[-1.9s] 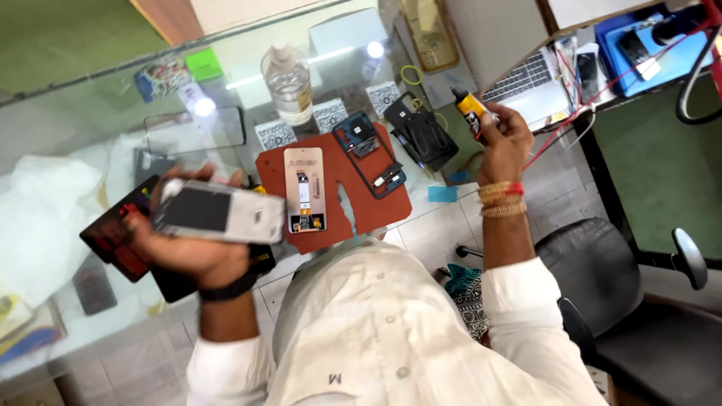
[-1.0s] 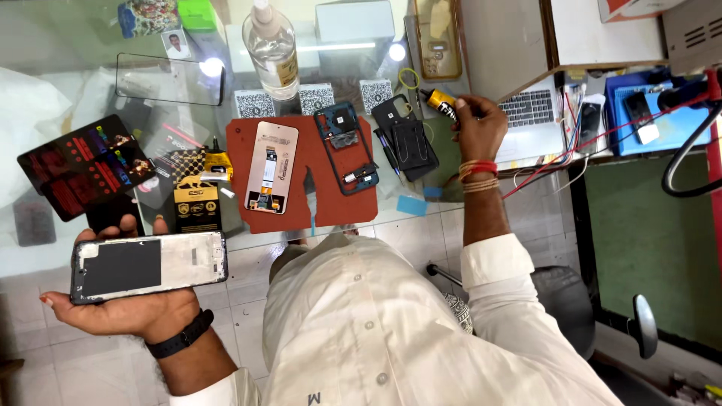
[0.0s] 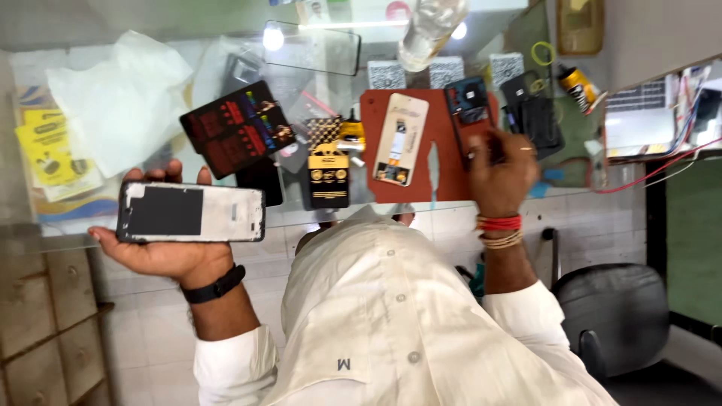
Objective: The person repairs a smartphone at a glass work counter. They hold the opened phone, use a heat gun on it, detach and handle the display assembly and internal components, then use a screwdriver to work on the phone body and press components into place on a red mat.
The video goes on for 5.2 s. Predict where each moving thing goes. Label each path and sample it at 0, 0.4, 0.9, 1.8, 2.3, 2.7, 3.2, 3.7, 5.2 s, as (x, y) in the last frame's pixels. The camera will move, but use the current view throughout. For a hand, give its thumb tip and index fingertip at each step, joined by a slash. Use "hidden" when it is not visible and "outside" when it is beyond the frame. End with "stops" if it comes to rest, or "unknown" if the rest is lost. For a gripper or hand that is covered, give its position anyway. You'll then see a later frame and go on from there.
phone body with silver midframe: (192, 213) (182, 183) (222, 167) (337, 158) (413, 156) (412, 148) (402, 150) (413, 167) (437, 179)
display assembly with orange flex cable: (400, 139) (405, 139) (403, 131) (427, 130) (480, 104) (476, 101) (464, 105) (487, 126) (536, 145)
left hand: (91, 231)/(139, 179) (73, 177)/(137, 137) (125, 146)/(190, 120) (274, 82)/(361, 89) (400, 57)/(489, 94) (391, 47)/(478, 85) (378, 56)/(464, 92) (384, 100)/(475, 126) (412, 162)/(498, 137)
right hand: (471, 138)/(488, 132) (380, 170)/(434, 148) (393, 166)/(430, 148) (442, 145)/(443, 137) (502, 138)/(516, 115) (469, 166)/(480, 152) (457, 168)/(462, 162) (489, 142)/(502, 130) (539, 154)/(528, 134)

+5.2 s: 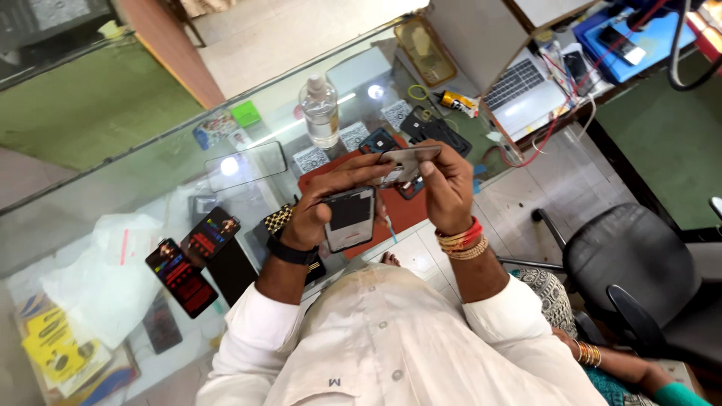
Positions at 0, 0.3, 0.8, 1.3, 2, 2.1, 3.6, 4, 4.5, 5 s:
phone body with silver midframe: (351, 217) (354, 217) (352, 215) (346, 212) (351, 225) (352, 224) (386, 206) (291, 202) (299, 207) (303, 204)
display assembly with orange flex cable: (410, 161) (413, 159) (395, 153) (378, 150) (393, 167) (390, 170) (428, 150) (456, 148) (464, 190) (466, 205)
left hand: (318, 213)/(385, 167) (320, 213)/(390, 167) (304, 189)/(380, 154) (286, 179)/(364, 145) (294, 186)/(371, 168) (294, 184)/(370, 170) (327, 173)/(396, 148) (212, 194)/(274, 154) (228, 191)/(289, 163) (236, 192)/(297, 164)
right hand: (423, 164)/(410, 155) (413, 171)/(436, 149) (396, 178)/(399, 177) (391, 188)/(391, 174) (382, 207)/(378, 180) (381, 206)/(379, 169) (457, 153)/(418, 155) (466, 174)/(441, 141) (443, 227)/(443, 189) (448, 242)/(453, 198)

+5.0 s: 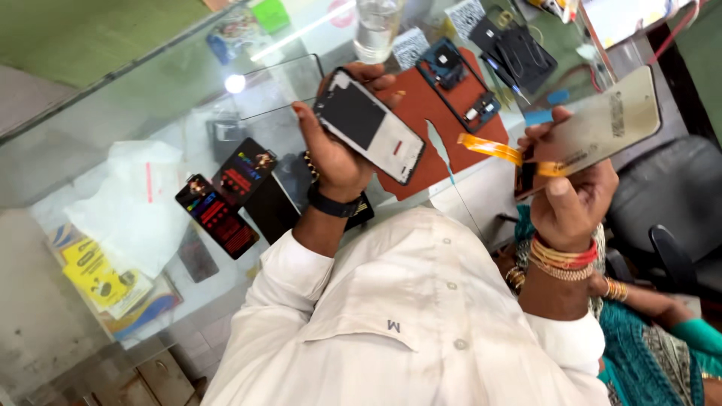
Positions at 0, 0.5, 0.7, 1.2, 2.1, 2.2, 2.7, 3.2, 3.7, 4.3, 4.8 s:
phone body with silver midframe: (370, 125) (370, 123) (366, 123) (368, 121) (411, 114) (417, 116) (424, 121) (428, 118) (436, 114) stops
display assembly with orange flex cable: (589, 132) (513, 115) (500, 117) (483, 126) (465, 118) (462, 119) (453, 122) (474, 105) (492, 95) (506, 92) (522, 90)
left hand: (291, 108)/(361, 73) (302, 108)/(363, 66) (296, 106)/(362, 68) (299, 108)/(360, 67) (385, 85)/(411, 55) (393, 86)/(419, 56) (395, 85)/(423, 61) (416, 85)/(431, 56) (434, 86)/(439, 49) (427, 81)/(434, 45) (423, 92)/(437, 49)
right hand: (558, 180)/(563, 122) (486, 171)/(494, 125) (474, 174)/(485, 115) (455, 180)/(475, 126) (452, 157)/(464, 109) (449, 158)/(461, 111) (443, 163)/(456, 114) (488, 139)/(476, 98) (485, 150)/(477, 108) (488, 152)/(485, 110) (534, 134)/(495, 101)

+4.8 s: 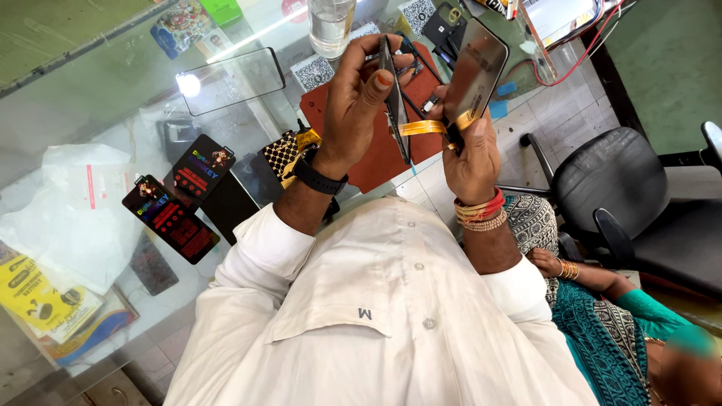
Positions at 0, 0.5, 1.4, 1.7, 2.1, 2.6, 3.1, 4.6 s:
phone body with silver midframe: (395, 101) (392, 102) (399, 103) (401, 104) (403, 104) (405, 107) (416, 114) (415, 93)
display assembly with orange flex cable: (474, 79) (445, 94) (434, 92) (431, 94) (428, 96) (422, 98) (426, 96) (418, 90)
left hand: (383, 79)/(394, 40) (367, 81)/(391, 39) (368, 73)/(398, 42) (371, 74)/(400, 42) (374, 75)/(403, 45) (382, 76)/(406, 50) (403, 60)/(418, 51) (370, 73)/(412, 35)
right hand: (486, 119)/(450, 91) (441, 139)/(443, 86) (428, 139)/(437, 82) (424, 142)/(437, 83) (420, 143)/(434, 86) (415, 144)/(429, 89) (422, 137)/(419, 90) (403, 137)/(437, 67)

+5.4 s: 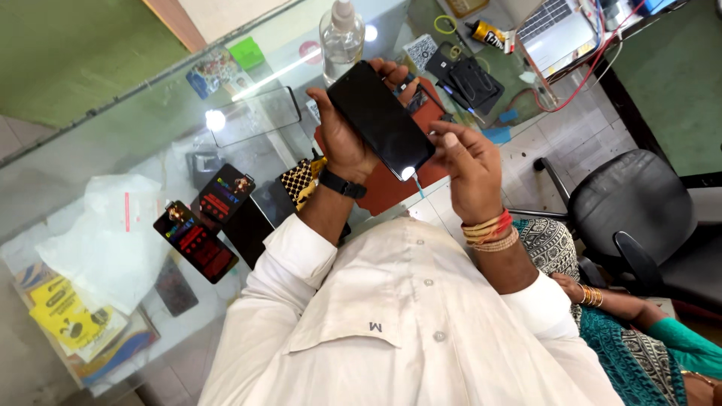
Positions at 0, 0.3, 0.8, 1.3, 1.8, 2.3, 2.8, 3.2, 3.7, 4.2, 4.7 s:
phone body with silver midframe: (380, 120) (376, 114) (374, 117) (383, 143) (385, 167) (387, 164) (389, 158) (392, 150) (383, 150) (378, 151) (386, 148)
display assembly with orange flex cable: (380, 118) (376, 113) (374, 116) (383, 142) (385, 166) (387, 163) hidden hidden hidden hidden hidden
left hand: (306, 91)/(379, 68) (307, 86)/(379, 64) (302, 87)/(383, 64) (359, 123)/(361, 117) (359, 154)/(355, 150) (364, 153)/(360, 147) (355, 170)/(359, 163) (358, 170)/(358, 166) (345, 165)/(351, 157) (371, 181)/(369, 173) (378, 167)/(384, 138)
right hand: (449, 133)/(432, 120) (425, 139)/(410, 137) (410, 148)/(404, 143) (418, 159)/(416, 146) (416, 171)/(412, 158) (421, 169)/(420, 155) (426, 170)/(427, 165) (423, 161)/(425, 153) (410, 164)/(421, 155) (415, 168)/(416, 156) (407, 168)/(408, 148)

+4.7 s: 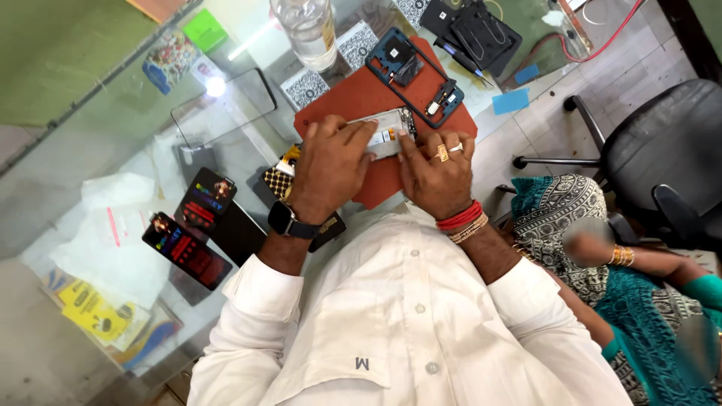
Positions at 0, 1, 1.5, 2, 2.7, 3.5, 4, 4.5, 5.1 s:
phone body with silver midframe: (377, 134) (375, 130) (376, 128) (375, 128) (373, 125) (358, 129) (365, 123) (357, 127) (357, 128)
left hand: (369, 157)/(372, 123) (366, 160)/(369, 117) (367, 156)/(369, 115) (366, 156)/(368, 114) (363, 148)/(365, 113) (340, 157)/(333, 134) (349, 150)/(334, 124) (348, 156)/(331, 129) (349, 158)/(332, 132)
right hand: (402, 155)/(402, 132) (391, 145)/(403, 114) (387, 142)/(404, 111) (383, 139)/(403, 110) (407, 124)/(400, 107) (375, 141)/(365, 126) (378, 128)/(371, 118) (372, 136)/(359, 121) (372, 133)/(372, 127)

